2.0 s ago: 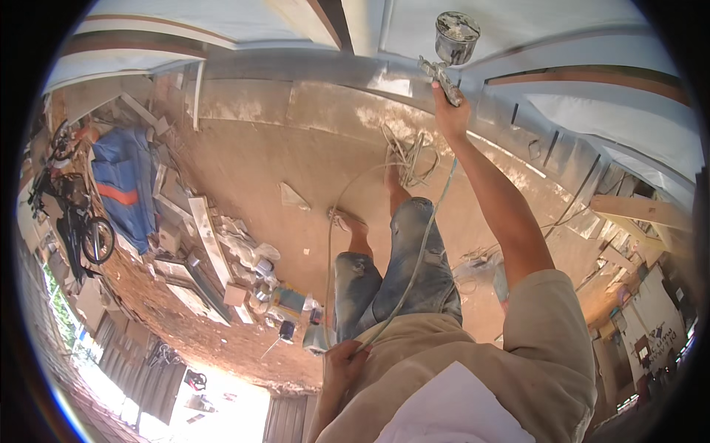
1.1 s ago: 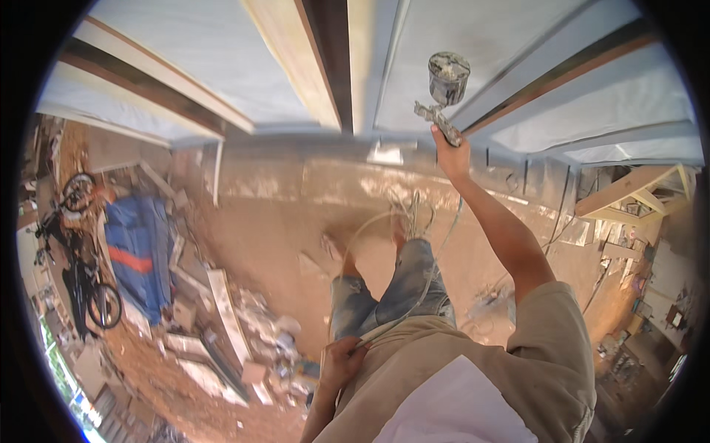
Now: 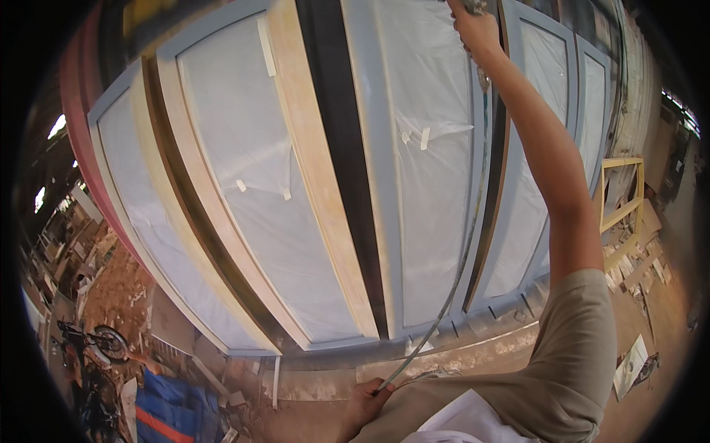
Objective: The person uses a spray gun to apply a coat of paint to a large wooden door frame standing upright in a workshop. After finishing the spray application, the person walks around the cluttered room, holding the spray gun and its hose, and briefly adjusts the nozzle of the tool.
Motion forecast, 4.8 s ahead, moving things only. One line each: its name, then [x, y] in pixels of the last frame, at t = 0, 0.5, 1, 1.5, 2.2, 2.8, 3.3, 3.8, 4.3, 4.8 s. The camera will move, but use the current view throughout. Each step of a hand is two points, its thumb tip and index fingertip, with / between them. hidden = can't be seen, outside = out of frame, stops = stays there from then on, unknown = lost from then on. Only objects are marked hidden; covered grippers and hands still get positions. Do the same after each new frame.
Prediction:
metal paint spray gun with cup: [475, 6] [434, 26] [425, 197] [423, 294] [416, 341] [416, 295] [417, 190] [403, 34] [376, 53] [357, 109]
long thin air hose: [464, 260] [458, 258] [414, 360] [388, 403] [407, 433] [397, 408] [410, 362] [404, 302] [387, 263] [393, 330]
left hand: [394, 387]/[388, 393] [371, 372]/[368, 377] [315, 404]/[310, 407] [321, 434]/[315, 438] outside outside [318, 404]/[315, 404] [312, 385]/[312, 386] [310, 376]/[311, 381] [300, 395]/[300, 396]
right hand: outside/[454, 13] [422, 32]/[432, 51] [412, 224]/[421, 231] [410, 312]/[416, 320] [409, 352]/[415, 358] [404, 314]/[409, 318] [402, 218]/[412, 216] [384, 55]/[406, 72] outside/[341, 1] [342, 129]/[363, 145]

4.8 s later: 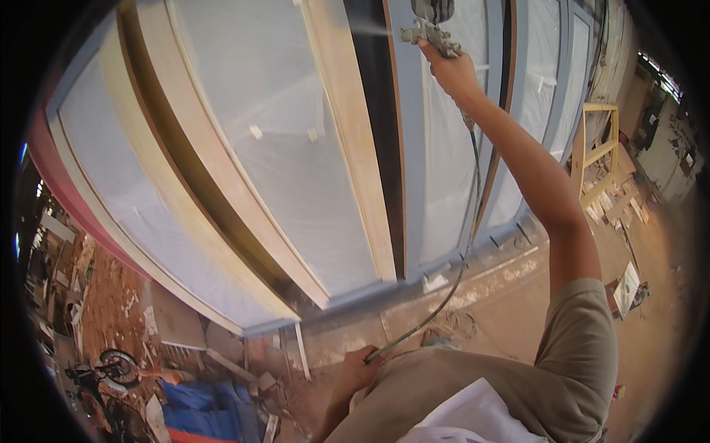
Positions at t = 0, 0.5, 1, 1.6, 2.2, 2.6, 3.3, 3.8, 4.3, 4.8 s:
metal paint spray gun with cup: [433, 27] [432, 183] [427, 253] [425, 275] [434, 190] [443, 64] outside [409, 26] [420, 202] [414, 269]
long thin air hose: [466, 255] [453, 326] [454, 346] [454, 357] [459, 315] [453, 274] [413, 194] [421, 289] [395, 342] [384, 357]
left hand: [383, 355]/[381, 357] [394, 390]/[390, 389] [439, 400]/[436, 406] [451, 398]/[450, 408] [423, 381]/[419, 384] [373, 356]/[369, 358] [322, 345]/[325, 347] [314, 362]/[315, 362] [314, 379]/[312, 379] [332, 399]/[328, 404]
right hand: [420, 44]/[430, 64] [427, 208]/[431, 210] [424, 270]/[429, 274] [422, 289]/[428, 293] [432, 214]/[436, 218] [436, 95]/[443, 113] unknown

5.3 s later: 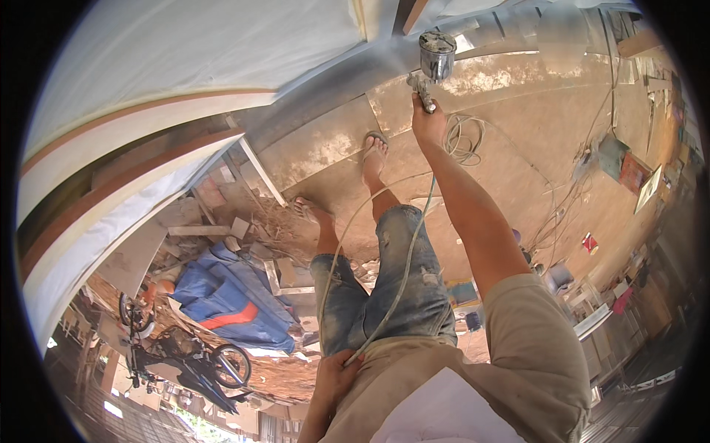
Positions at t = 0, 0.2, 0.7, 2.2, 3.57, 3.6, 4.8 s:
metal paint spray gun with cup: [433, 72] [449, 56] hidden hidden [429, 86] [426, 86] hidden
long thin air hose: [409, 257] [405, 259] [414, 332] outside [369, 294] [370, 291] [327, 358]
left hand: [362, 358]/[358, 359] [351, 359]/[346, 360] [266, 365]/[266, 350] [212, 390]/[213, 370] [308, 372]/[305, 370] [311, 372]/[307, 370] [231, 365]/[232, 348]

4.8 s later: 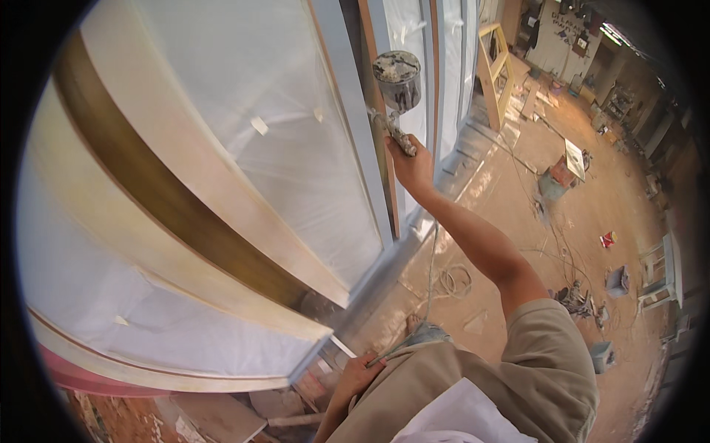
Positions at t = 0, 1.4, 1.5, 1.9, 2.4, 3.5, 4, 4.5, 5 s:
metal paint spray gun with cup: [397, 104] [397, 43] [406, 74] [356, 19] outside [342, 206] [360, 254] [368, 270] [355, 230]
long thin air hose: [429, 290] [415, 328] [412, 340] [470, 248] [368, 171] [462, 281] [462, 300] [462, 302] [457, 303]
left hand: [384, 362]/[381, 362] [369, 360]/[368, 359] [373, 362]/[371, 360] [392, 351]/[390, 349] [422, 310]/[421, 314] [481, 350]/[477, 353] [494, 348]/[496, 354] [492, 348]/[497, 354] [465, 369]/[463, 371]
right hand: [387, 139]/[398, 150] [401, 94]/[417, 98] [418, 125]/[434, 127] [386, 62]/[396, 85] unknown

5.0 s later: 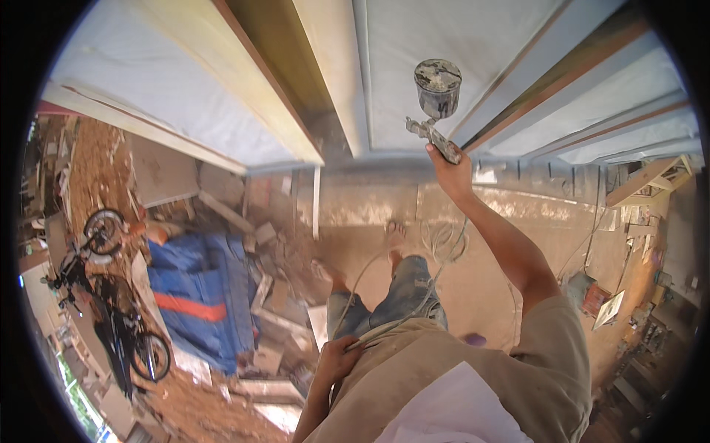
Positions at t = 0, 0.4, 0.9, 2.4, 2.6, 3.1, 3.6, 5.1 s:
metal paint spray gun with cup: [437, 112] hidden hidden [400, 159] [394, 167] [385, 175] [389, 142] hidden
long thin air hose: [430, 288] [423, 283] [442, 258] [345, 311] [346, 300] [350, 297] [326, 314] [348, 296]
left hand: [362, 346]/[360, 343] [293, 327]/[296, 320] [256, 332]/[262, 326] [268, 351]/[268, 347] [284, 351]/[283, 349] [294, 348]/[294, 347] [252, 337]/[253, 333] [222, 325]/[227, 318]
right hand: [429, 146]/[435, 150] [541, 23]/[534, 53] unknown

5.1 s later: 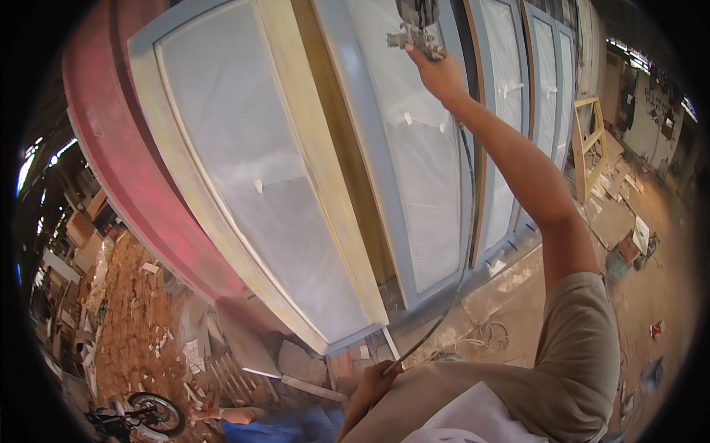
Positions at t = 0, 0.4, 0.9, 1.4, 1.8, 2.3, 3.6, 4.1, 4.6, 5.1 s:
metal paint spray gun with cup: [417, 27] [427, 146] [429, 252] [434, 302] [453, 305] [484, 287] [511, 256] [495, 281] [421, 298] [412, 233]
long thin air hose: [468, 255] [472, 325] [459, 377] [463, 397] [462, 399] [470, 390] [482, 367] [485, 380] [474, 380] [465, 341]
left hand: [400, 368]/[399, 370] [402, 390]/[401, 387] [415, 425]/[412, 424] [446, 441]/outside [453, 438]/outside [455, 433]/[451, 439] [464, 402]/[461, 407] [458, 417]/[454, 423] [459, 425]/[457, 433] [421, 398]/[418, 404]
right hand: [407, 50]/[420, 61] [423, 176]/[430, 179] [427, 271]/[435, 277] [431, 315]/[437, 321] [447, 315]/[450, 319] [474, 297]/[477, 303] [499, 269]/[500, 272] [489, 292]/[491, 301] [426, 309]/[431, 312] [416, 254]/[420, 254]

